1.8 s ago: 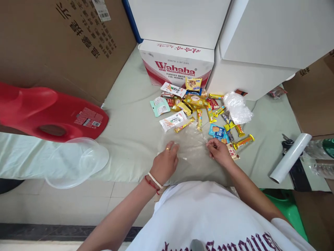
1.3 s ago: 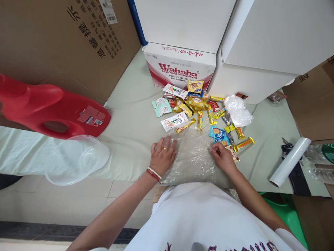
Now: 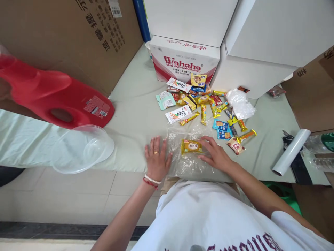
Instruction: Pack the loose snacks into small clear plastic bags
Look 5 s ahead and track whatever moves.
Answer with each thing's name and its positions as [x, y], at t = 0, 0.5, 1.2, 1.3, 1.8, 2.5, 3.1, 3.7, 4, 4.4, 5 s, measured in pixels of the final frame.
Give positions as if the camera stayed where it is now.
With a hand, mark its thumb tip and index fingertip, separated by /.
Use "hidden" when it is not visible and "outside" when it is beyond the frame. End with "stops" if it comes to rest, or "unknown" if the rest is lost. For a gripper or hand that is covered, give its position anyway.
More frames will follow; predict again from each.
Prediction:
clear plastic bag: [190, 153] [191, 151] [193, 144] [193, 144] [192, 146] [193, 147] [187, 142] [193, 144] [231, 139] [275, 114] [269, 91]
yellow cake packet: [192, 146] [191, 150] [190, 148] [190, 147] [189, 148] [192, 148] [187, 142] [193, 145] [230, 139] [275, 114] [269, 91]
left hand: [171, 155]/[169, 142] [163, 165]/[168, 165] [172, 140]/[163, 123] [172, 139]/[166, 126] [172, 137]/[170, 138] [184, 146]/[188, 145] [191, 152]/[192, 147] [196, 150]/[196, 145] [204, 156]/[208, 148] [172, 158]/[174, 154] [170, 162]/[173, 157]
right hand: [199, 158]/[197, 143] [216, 162]/[214, 165] [189, 133]/[184, 123] [190, 131]/[187, 126] [195, 140]/[191, 132] [193, 159]/[184, 156] [195, 143]/[193, 144] [200, 146]/[196, 140] [239, 139]/[238, 132] [283, 109]/[283, 110] [274, 89]/[274, 87]

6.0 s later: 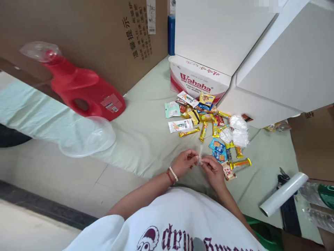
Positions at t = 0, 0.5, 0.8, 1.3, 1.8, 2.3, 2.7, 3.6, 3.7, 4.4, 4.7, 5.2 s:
clear plastic bag: [199, 158] [198, 157] [200, 158] [197, 157] [191, 152] [192, 155] [195, 158] [193, 160] [192, 159] [188, 164] [187, 155] [193, 157]
left hand: [200, 157]/[197, 159] [198, 159]/[194, 159] [188, 159]/[185, 159] [189, 155]/[187, 156] [187, 162]/[184, 151] [182, 148]/[182, 151] [170, 149]/[170, 147] [176, 144]/[172, 148] [175, 142]/[171, 148] [170, 150]/[168, 165] [169, 159]/[173, 151] [176, 162]/[178, 155]
right hand: [203, 162]/[201, 162] [202, 162]/[202, 163] [212, 161]/[211, 160] [210, 154]/[205, 156] [200, 154]/[199, 155] [206, 157]/[205, 158] [209, 159]/[208, 161] [216, 158]/[216, 162] [217, 160]/[218, 164] [206, 151]/[207, 154] [205, 152]/[206, 154] [219, 153]/[219, 149]

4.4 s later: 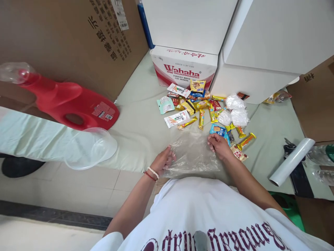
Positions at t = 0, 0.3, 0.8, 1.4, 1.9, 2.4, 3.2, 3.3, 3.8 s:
clear plastic bag: [192, 153] [189, 145] [195, 146] [200, 150] [202, 152] [192, 155] [190, 152] [189, 154] [189, 147]
yellow cake packet: [202, 105] [202, 105] [202, 105] [202, 105] [211, 102] [194, 148] [190, 151] stops
left hand: [171, 144]/[173, 158] [173, 152]/[175, 144] [180, 154]/[180, 147] [180, 157]/[175, 139] [182, 160]/[181, 144] [178, 164]/[175, 147] [170, 169]/[173, 156] [168, 175]/[176, 165] [166, 154]/[165, 159]
right hand: [207, 137]/[209, 140] [206, 138]/[208, 140] [220, 136]/[220, 132] [218, 137]/[212, 133] [216, 107]/[215, 101] [202, 150]/[199, 145] [197, 162]/[192, 152] [204, 174]/[197, 161] [211, 154]/[210, 156]

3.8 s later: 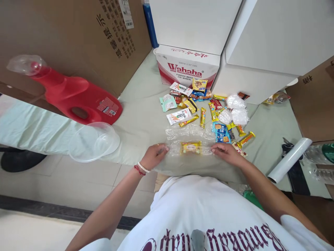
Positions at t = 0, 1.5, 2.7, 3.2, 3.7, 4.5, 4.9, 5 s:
clear plastic bag: [190, 143] [188, 145] [199, 142] [275, 116] [275, 111] [276, 103] stops
yellow cake packet: [191, 148] [188, 145] [199, 141] [275, 116] [275, 112] [276, 103] stops
left hand: [168, 150]/[166, 155] [191, 151]/[194, 148] [195, 150]/[200, 146] [169, 153]/[171, 151] [169, 154]/[170, 152] [168, 154]/[170, 154] [181, 150]/[183, 151] [182, 150]/[184, 153]
right hand: [212, 150]/[211, 153] [200, 149]/[194, 145] [199, 148]/[197, 139] [286, 108]/[286, 108] unknown

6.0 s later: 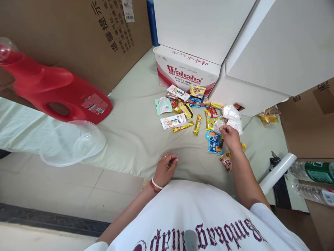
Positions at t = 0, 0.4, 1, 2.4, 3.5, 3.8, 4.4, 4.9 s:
clear plastic bag: [219, 126] [209, 133] [188, 145] [193, 147] [199, 152] [195, 149] [180, 143] [186, 142]
left hand: [177, 159]/[178, 161] [182, 159]/[183, 160] [189, 148]/[186, 151] [184, 147]/[182, 148] [197, 150]/[195, 151] [183, 141]/[180, 145] [166, 142]/[166, 145] [167, 130]/[165, 133]
right hand: [220, 129]/[218, 129] [188, 128]/[185, 124] [195, 145]/[195, 145] [207, 146]/[207, 149] [205, 147]/[206, 151] [211, 142]/[212, 146] [189, 148]/[189, 147] [199, 135]/[199, 135]

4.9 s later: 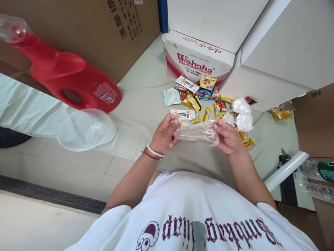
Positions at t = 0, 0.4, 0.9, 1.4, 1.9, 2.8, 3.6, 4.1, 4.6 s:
clear plastic bag: [197, 132] [196, 137] [191, 143] [189, 138] [189, 137] [182, 150] [185, 144] [186, 147] [189, 152]
yellow cake packet with dark stripe: [195, 102] [195, 102] [195, 102] [195, 102] [195, 102] [195, 102] [195, 102] [202, 107] [211, 112]
left hand: [180, 119]/[176, 123] [191, 130]/[183, 124] [185, 130]/[183, 134] [187, 154]/[192, 155] [193, 153]/[192, 156] [178, 132]/[173, 129] [162, 138]/[160, 132] [174, 143]/[176, 132] [176, 147]/[179, 137]
right hand: [212, 126]/[210, 126] [202, 127]/[204, 128] [214, 131]/[210, 135] [200, 154]/[202, 159] [201, 148]/[201, 151] [199, 153]/[200, 152] [210, 136]/[210, 141] [185, 102]/[183, 98] [215, 122]/[212, 117]

